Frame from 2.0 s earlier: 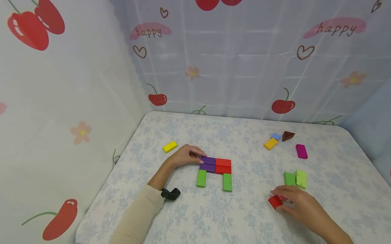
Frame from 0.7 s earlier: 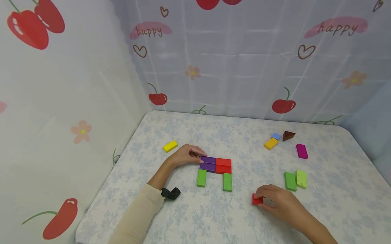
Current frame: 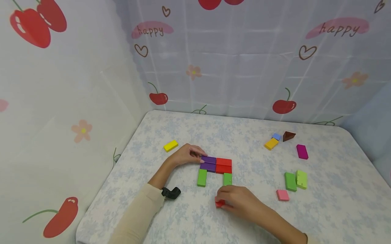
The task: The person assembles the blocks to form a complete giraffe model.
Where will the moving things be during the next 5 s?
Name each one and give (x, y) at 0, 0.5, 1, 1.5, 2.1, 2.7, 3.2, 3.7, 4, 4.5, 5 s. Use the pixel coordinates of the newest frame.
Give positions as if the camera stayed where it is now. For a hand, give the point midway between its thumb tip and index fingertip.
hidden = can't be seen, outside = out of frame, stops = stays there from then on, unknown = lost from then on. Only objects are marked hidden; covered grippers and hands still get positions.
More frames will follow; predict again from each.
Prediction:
small red square block: (219, 203) (211, 201) (211, 200) (204, 195) (200, 189) stops
small pink square block: (283, 195) (283, 195) (283, 195) (283, 195) (283, 195) (283, 195) (283, 195) (283, 195) (283, 195) (278, 196) (256, 200)
right hand: (220, 205) (212, 204) (218, 210) (210, 208) (205, 202) (207, 200) (243, 191) (275, 190) (280, 196) (276, 199) (255, 202)

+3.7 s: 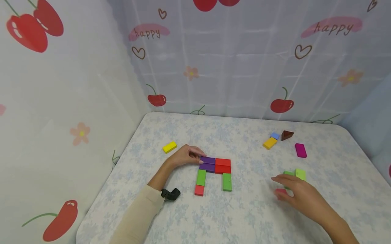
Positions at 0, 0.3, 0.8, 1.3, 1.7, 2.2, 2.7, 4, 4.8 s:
small pink square block: (280, 193) (281, 193) (277, 195) (255, 199) (241, 206) (237, 207) (238, 207) (227, 195) (228, 194)
right hand: (274, 189) (279, 195) (275, 197) (254, 201) (241, 209) (239, 208) (248, 217) (232, 205) (242, 193)

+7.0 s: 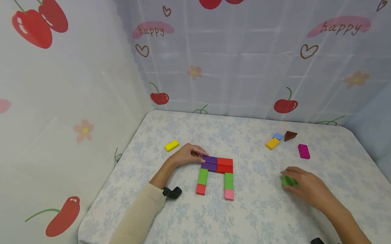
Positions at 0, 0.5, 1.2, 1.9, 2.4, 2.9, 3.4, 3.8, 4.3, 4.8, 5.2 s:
green rectangular block: (288, 180) (267, 170) (248, 159) (245, 159) (245, 158) (241, 160) stops
right hand: (284, 182) (265, 172) (246, 160) (250, 159) (248, 164) (244, 166) (241, 166) (241, 166) (241, 166) (241, 165) (245, 162)

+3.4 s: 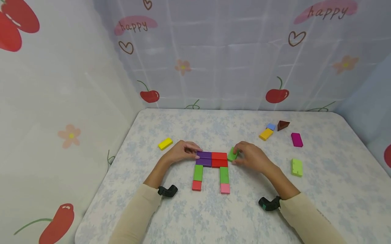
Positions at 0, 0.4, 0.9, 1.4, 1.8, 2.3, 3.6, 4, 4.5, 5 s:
light lime-green rectangular block: (297, 167) (297, 167) (297, 167) (297, 167) (297, 167) (297, 167) (265, 153) (249, 146) (246, 144) (247, 144)
right hand: (235, 160) (235, 160) (235, 160) (235, 159) (238, 155) (280, 161) (268, 155) (252, 148) (251, 141) (252, 142)

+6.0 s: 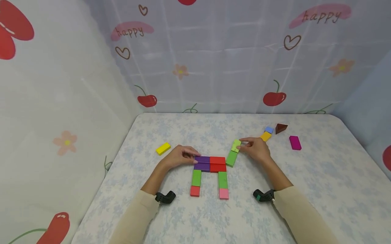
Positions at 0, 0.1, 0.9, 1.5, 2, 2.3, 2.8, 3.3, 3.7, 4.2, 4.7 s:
orange-yellow rectangular block: (266, 136) (266, 136) (266, 136) (266, 136) (266, 136) (264, 137) (264, 137) (252, 139) (250, 139) (248, 138) (242, 135)
right hand: (241, 144) (241, 144) (240, 145) (241, 143) (259, 134) (267, 136) (265, 139) (256, 139) (256, 137) (253, 137) (245, 133)

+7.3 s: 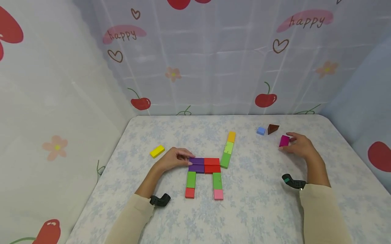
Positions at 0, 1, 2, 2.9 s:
magenta rectangular block: (284, 141) (282, 141) (276, 133) (250, 128)
right hand: (286, 141) (285, 143) (278, 135) (252, 130)

